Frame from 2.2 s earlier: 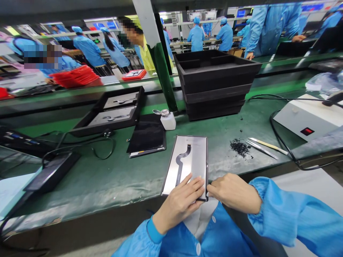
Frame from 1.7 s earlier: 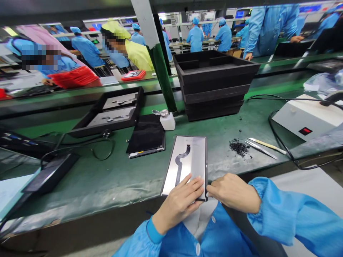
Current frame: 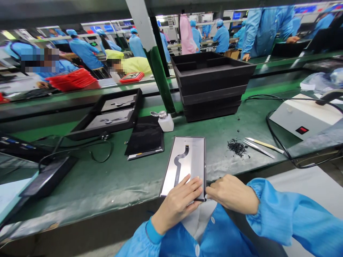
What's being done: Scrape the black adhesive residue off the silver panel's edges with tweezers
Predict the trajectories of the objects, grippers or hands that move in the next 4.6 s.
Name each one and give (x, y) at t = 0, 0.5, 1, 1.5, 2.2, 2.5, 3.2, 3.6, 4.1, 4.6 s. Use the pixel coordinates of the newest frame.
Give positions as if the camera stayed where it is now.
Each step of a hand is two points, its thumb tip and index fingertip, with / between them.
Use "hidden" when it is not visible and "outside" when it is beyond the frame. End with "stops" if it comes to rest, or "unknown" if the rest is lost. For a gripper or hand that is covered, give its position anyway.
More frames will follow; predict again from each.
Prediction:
metal tweezers: (259, 149) (259, 149) (259, 149) (259, 149) (259, 149) (259, 149) (259, 149) (259, 145) (258, 141) (229, 193)
white wipe with thin black stick: hidden hidden hidden hidden hidden hidden (239, 125) (231, 127) stops
right hand: (208, 192)/(213, 194) (207, 193)/(211, 194) (208, 193)/(213, 194) (210, 191)/(213, 194) (207, 193)/(212, 194) (206, 192)/(212, 193) (240, 126)/(240, 128) (234, 126)/(233, 124) (255, 146)/(252, 146) (234, 191)/(230, 195)

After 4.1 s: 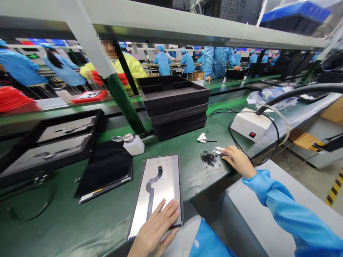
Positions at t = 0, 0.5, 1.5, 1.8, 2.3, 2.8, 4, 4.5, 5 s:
metal tweezers: (220, 151) (195, 212) (183, 222) (182, 222) (181, 222) (181, 223) (180, 226) stops
left hand: (176, 225)/(182, 211) (176, 226)/(182, 213) (175, 231)/(179, 216) (175, 230)/(180, 215) (175, 230)/(179, 215) (175, 230)/(180, 215) (175, 230)/(180, 219) (176, 231)/(178, 220) (176, 230)/(178, 221)
right hand: (223, 154)/(221, 154) (209, 205)/(207, 209) (193, 225)/(192, 229) (192, 224)/(193, 229) (191, 222)/(196, 232) (192, 218)/(197, 230) (191, 220)/(197, 226) (191, 227)/(197, 226) (190, 227)/(196, 230)

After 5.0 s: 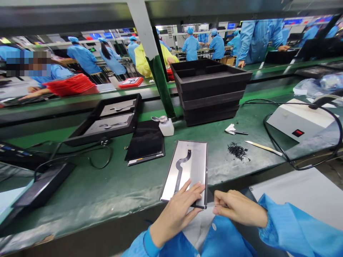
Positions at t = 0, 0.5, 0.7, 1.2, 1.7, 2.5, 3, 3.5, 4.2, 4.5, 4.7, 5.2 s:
left hand: (201, 207)/(203, 200) (201, 207)/(203, 199) (201, 207)/(203, 199) (200, 207)/(203, 199) (200, 207)/(203, 199) (199, 206)/(204, 199) (200, 205)/(204, 199) (201, 202)/(206, 195) (201, 201)/(207, 191) stops

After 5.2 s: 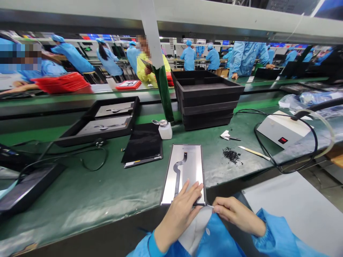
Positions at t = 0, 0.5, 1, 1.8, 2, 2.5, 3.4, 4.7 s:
metal tweezers: (211, 206) (212, 204) (214, 202) (215, 200) (215, 201) (215, 200) (215, 199) (222, 199)
left hand: (199, 202)/(205, 190) (201, 198)/(208, 187) (203, 197)/(208, 186) (199, 195)/(209, 186) (200, 194)/(208, 186) (200, 194)/(209, 186) (199, 193)/(209, 178) (201, 192)/(209, 180)
right hand: (210, 205)/(218, 216) (213, 203)/(220, 215) (216, 201)/(220, 212) (216, 200)/(215, 210) (218, 199)/(214, 210) (217, 199)/(212, 207) (219, 198)/(212, 206) (226, 197)/(217, 204)

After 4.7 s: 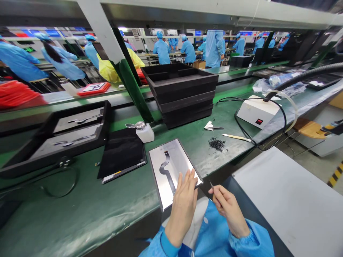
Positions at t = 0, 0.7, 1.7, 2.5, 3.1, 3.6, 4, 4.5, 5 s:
silver display panel with ribbon cable: (173, 171) (172, 165) stops
metal tweezers: (213, 188) (218, 182) (223, 166) (226, 152) (199, 133) (203, 136) (206, 137) (202, 136) (202, 141)
cream pointed scraper stick: (237, 137) (237, 137) (237, 137) (237, 137) (226, 134) (217, 140) (214, 139) (222, 138) (226, 137)
left hand: (192, 187)/(198, 173) (194, 174)/(199, 165) (217, 159)/(219, 163) (225, 150)/(228, 148) (207, 135)/(206, 136) (210, 138)/(211, 139) (211, 137)/(212, 139) (200, 135)/(203, 138) (197, 145)/(207, 144)
right hand: (215, 186)/(209, 194) (222, 182)/(215, 189) (226, 168)/(219, 170) (228, 155)/(225, 156) (226, 134)/(226, 138) (221, 140)/(217, 145) (217, 140)/(211, 142) (224, 136)/(220, 136) (210, 128)/(209, 126)

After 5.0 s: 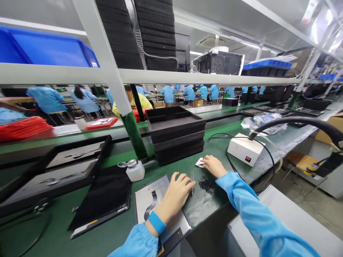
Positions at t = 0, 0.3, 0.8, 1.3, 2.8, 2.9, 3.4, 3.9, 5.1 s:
silver display panel with ribbon cable: (159, 211) (159, 211) (159, 211) (160, 213) (162, 224) stops
white wipe with thin black stick: (200, 163) (196, 162) (186, 212) outside (205, 236) (205, 234) (207, 229) stops
cream pointed scraper stick: (218, 176) (221, 176) (226, 175) stops
left hand: (187, 187)/(197, 186) (181, 190)/(187, 186) (190, 194)/(192, 198) outside/(182, 252) outside/(190, 251) outside/(191, 251) outside/(191, 247) outside/(192, 245) outside/(192, 242)
right hand: (202, 166)/(201, 163) (194, 161)/(194, 159) (195, 195)/(190, 190) outside (208, 231)/(208, 250) (208, 230)/(207, 248) (210, 223)/(209, 240) (208, 228)/(206, 242) (208, 228)/(207, 239)

